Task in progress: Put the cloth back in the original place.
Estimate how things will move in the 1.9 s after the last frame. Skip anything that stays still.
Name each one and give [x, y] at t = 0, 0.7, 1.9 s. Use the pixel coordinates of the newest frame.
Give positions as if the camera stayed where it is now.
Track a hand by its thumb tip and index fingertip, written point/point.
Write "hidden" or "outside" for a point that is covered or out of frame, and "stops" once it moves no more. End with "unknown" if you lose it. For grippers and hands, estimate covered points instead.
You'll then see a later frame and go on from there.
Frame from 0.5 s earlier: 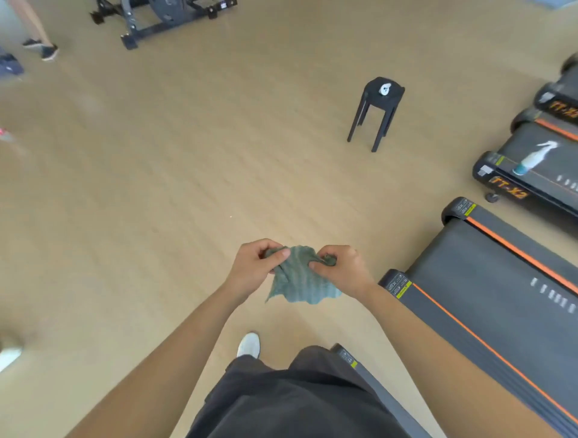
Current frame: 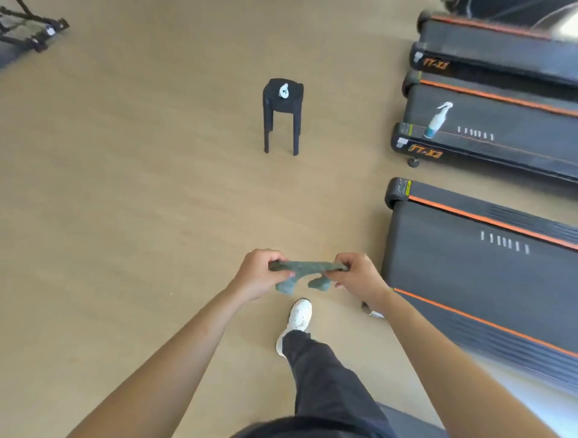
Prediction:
green striped cloth: [305, 270] [395, 111] [481, 62]
left hand: [292, 275]/[290, 271] [384, 97]/[379, 103] [470, 55]/[471, 57]
right hand: [327, 274]/[343, 278] [413, 121]/[414, 122] [484, 72]/[484, 74]

